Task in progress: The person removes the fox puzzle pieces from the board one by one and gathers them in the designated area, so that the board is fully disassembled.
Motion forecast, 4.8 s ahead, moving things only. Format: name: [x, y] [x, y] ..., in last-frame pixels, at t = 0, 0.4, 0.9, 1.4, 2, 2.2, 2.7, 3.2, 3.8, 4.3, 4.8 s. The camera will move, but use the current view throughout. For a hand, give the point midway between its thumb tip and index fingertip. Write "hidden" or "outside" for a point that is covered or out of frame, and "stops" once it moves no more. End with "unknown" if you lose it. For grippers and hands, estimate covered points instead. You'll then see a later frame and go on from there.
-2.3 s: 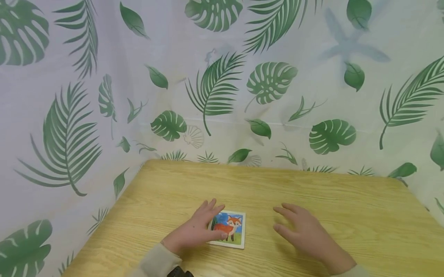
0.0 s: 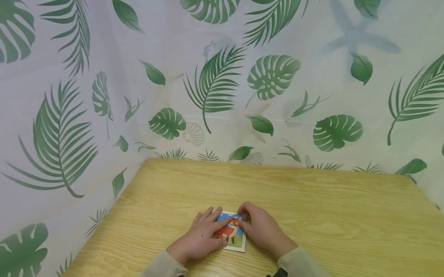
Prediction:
fox face corner puzzle piece: [239, 220] [246, 219] [276, 217] [302, 220] [313, 223] stops
right hand: [243, 212] [252, 207] [277, 205] [302, 207] [312, 213] [311, 215] [311, 213] [297, 205] [264, 211] [243, 213] [239, 217]

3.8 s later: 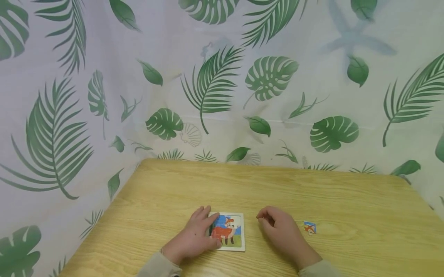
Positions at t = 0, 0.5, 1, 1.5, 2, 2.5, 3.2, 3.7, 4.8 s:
blue sky and fox ear puzzle piece: [228, 220] [228, 220] [228, 222] [229, 222] [229, 222] [229, 222] [230, 220] [236, 214] [287, 219]
right hand: [262, 212] [241, 215] [236, 218] [237, 219] [236, 218] [236, 218] [236, 214] [244, 206] [288, 208]

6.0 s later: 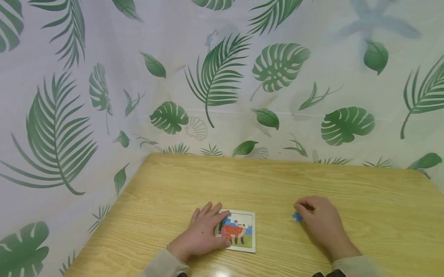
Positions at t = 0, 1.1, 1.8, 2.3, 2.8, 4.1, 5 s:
right hand: [294, 199] [249, 208] [240, 212] [237, 212] [237, 212] [234, 210] [235, 207]

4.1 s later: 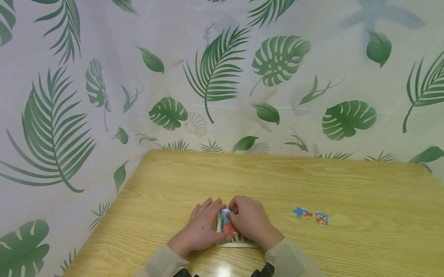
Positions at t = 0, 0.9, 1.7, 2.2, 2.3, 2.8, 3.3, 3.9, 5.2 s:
sky and treetop corner puzzle piece: [225, 215] [227, 214] [251, 209] [268, 208] [271, 208] [283, 210] [296, 212] [288, 206] [281, 209]
right hand: [234, 206] [235, 203] [257, 197] [273, 197] [276, 197] [286, 198] [297, 200] [288, 195] [266, 200]

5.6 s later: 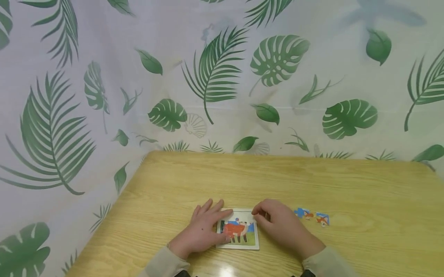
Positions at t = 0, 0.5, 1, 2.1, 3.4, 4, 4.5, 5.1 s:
fox chest and blue edge puzzle piece: [248, 229] [248, 227] [248, 227] [248, 228] [259, 226] [281, 229] [306, 233] [326, 237]
right hand: [257, 209] [253, 218] [253, 218] [253, 220] [266, 214] [287, 216] [311, 219] [327, 224]

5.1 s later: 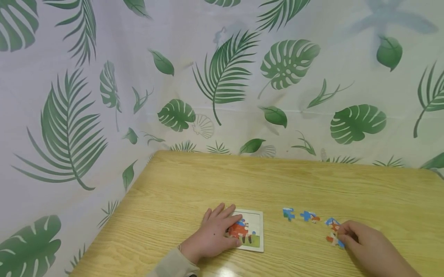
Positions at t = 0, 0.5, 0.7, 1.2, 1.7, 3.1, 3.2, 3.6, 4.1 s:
right hand: [334, 228] [333, 221] [331, 220] [328, 217] [328, 226] [288, 218] [280, 218] [259, 215] [251, 214]

